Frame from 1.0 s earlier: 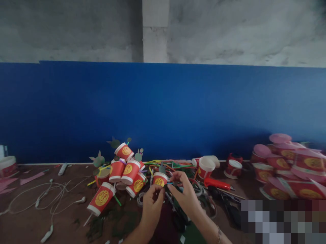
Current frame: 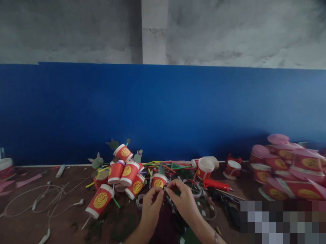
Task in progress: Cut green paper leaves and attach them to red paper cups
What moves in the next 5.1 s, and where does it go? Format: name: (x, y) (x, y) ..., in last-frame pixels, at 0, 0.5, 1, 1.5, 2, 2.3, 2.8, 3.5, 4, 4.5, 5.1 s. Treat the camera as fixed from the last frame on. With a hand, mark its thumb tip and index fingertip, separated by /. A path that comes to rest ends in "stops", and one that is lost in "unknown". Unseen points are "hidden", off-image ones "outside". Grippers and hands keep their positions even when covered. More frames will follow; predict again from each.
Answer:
light blue glue tube: hidden hidden hidden hidden hidden hidden (182, 188) (172, 191) hidden hidden hidden
small green paper leaf: (164, 189) (165, 190) (166, 190) (164, 189) (165, 191) (160, 186) (160, 185) (161, 187) (163, 186) (164, 186) (170, 182)
left hand: (165, 191)/(164, 195) (166, 190)/(165, 197) (168, 193)/(165, 199) (165, 190)/(165, 195) (165, 194)/(167, 198) (159, 190)/(161, 190) (157, 191)/(159, 192) (158, 192)/(160, 194) (161, 196)/(163, 196) (162, 189)/(162, 193) (161, 190)/(160, 193)
right hand: (168, 188)/(168, 191) (167, 191)/(166, 189) (168, 187)/(170, 195) (169, 190)/(164, 192) (171, 188)/(168, 193) (179, 188)/(181, 199) (186, 191)/(186, 188) (173, 191)/(171, 189) (168, 182)/(171, 195) (166, 186)/(168, 192) (171, 180)/(173, 187)

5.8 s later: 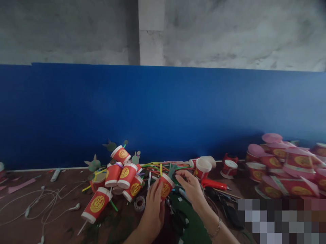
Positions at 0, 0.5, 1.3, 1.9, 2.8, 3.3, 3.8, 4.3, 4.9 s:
red paper cup with green cutout and straws: (165, 186) (175, 194) (178, 196) (178, 196) (179, 198) (179, 197) (167, 189) (167, 185) (165, 192)
small green paper leaf: (174, 174) hidden hidden hidden hidden hidden (163, 165) hidden hidden
left hand: (161, 200)/(163, 183) (163, 207)/(174, 195) (164, 211)/(177, 198) (164, 210)/(178, 198) (165, 212)/(178, 201) (164, 211)/(178, 201) (162, 200)/(164, 186) (164, 200)/(156, 182) (150, 183)/(152, 183)
right hand: (176, 175)/(176, 175) (180, 172)/(179, 164) (181, 174)/(175, 170) (181, 175)/(176, 169) (181, 174)/(177, 172) (182, 174)/(182, 168) (180, 177)/(177, 166) (163, 186)/(163, 179) (160, 199)/(163, 188)

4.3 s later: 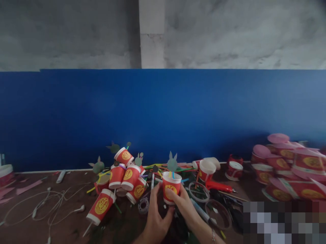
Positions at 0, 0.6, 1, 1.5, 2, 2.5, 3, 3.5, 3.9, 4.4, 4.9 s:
red paper cup with green cutout and straws: (171, 188) (168, 195) (168, 197) (168, 197) (167, 198) (165, 201) (166, 209) (169, 211) (171, 217) (170, 214) (169, 221)
left hand: (168, 203)/(159, 184) (154, 185)/(155, 185) (154, 186)/(154, 191) (152, 186)/(154, 189) (155, 187)/(155, 180) (155, 185)/(155, 182) (157, 186)/(158, 187) (162, 189)/(163, 190) (163, 190)/(166, 193) (162, 187)/(165, 191) (162, 188)/(164, 195)
right hand: (167, 188)/(166, 182) (164, 202)/(167, 190) (163, 205)/(165, 192) (164, 205)/(166, 190) (163, 205)/(164, 193) (161, 211)/(162, 197) (181, 186)/(178, 185) (172, 185)/(171, 189) (173, 186)/(174, 194) (170, 185)/(170, 190) (170, 187)/(175, 196)

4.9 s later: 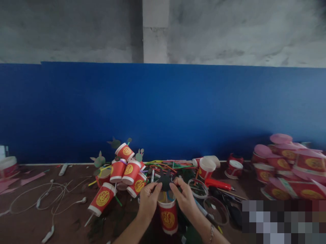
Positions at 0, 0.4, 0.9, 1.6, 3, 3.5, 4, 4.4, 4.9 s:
red paper cup with green cutout and straws: (169, 215) (165, 201) (168, 191) (172, 182) (149, 158) stops
plain red paper cup: (206, 168) (206, 168) (206, 168) (206, 168) (206, 168) (206, 168) (209, 167) (173, 166) (160, 204)
black-handled scissors: hidden hidden hidden hidden hidden hidden (181, 216) (181, 216) (174, 213)
small green paper leaf: hidden hidden (152, 174) (161, 163) hidden hidden hidden hidden hidden
left hand: (162, 184)/(164, 190) (154, 178)/(157, 178) (152, 179)/(150, 171) (159, 192)/(161, 188) (164, 203)/(170, 200) (171, 211)/(180, 212) (170, 213)/(180, 215) (166, 181)/(168, 178) (163, 207)/(156, 191)
right hand: (170, 182)/(174, 191) (170, 183)/(164, 179) (163, 192)/(163, 181) (173, 180)/(172, 178) (150, 166)/(155, 159) (197, 165)/(195, 165) (208, 166)/(209, 169) (183, 174)/(182, 179) (179, 221)/(174, 203)

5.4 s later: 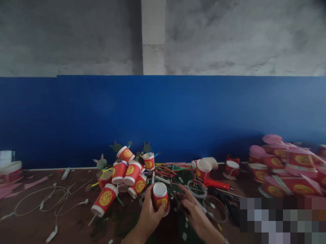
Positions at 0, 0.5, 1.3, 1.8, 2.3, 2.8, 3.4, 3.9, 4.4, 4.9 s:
plain red paper cup: (161, 198) (159, 199) (167, 206) (157, 193) (158, 192) (157, 195) (154, 192) stops
black-handled scissors: (179, 201) (179, 205) (179, 205) (179, 209) (178, 211) (177, 212) (177, 206) (177, 212) (176, 212) (173, 216)
left hand: (160, 204)/(155, 185) (161, 203)/(152, 183) (171, 219)/(165, 191) (157, 196)/(152, 184) (155, 195)/(158, 191) (155, 198)/(159, 194) (153, 195)/(154, 191) (154, 194)/(156, 194) stops
right hand: (183, 202)/(178, 185) (175, 204)/(169, 195) (174, 207)/(173, 193) (175, 211)/(172, 187) (178, 208)/(171, 212) (180, 213)/(166, 213) (174, 207)/(162, 196) (174, 203)/(166, 212) (174, 207)/(163, 202) (167, 226)/(160, 206)

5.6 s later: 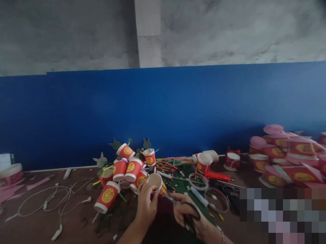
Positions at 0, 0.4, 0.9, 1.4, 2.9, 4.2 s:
plain red paper cup: (156, 186) (157, 186) (157, 186) (157, 186) (157, 186) (163, 193)
black-handled scissors: (181, 209) (175, 218) (174, 218) (177, 214) (181, 207) hidden
left hand: (157, 190)/(158, 191) (157, 190)/(158, 191) (157, 190)/(158, 191) (157, 189)/(158, 191) (157, 189)/(158, 191) (161, 197)/(163, 197)
right hand: (176, 206)/(166, 197) (172, 230)/(161, 199) (171, 230)/(160, 201) (170, 223)/(162, 198) (176, 204)/(166, 199) (193, 190)/(189, 185)

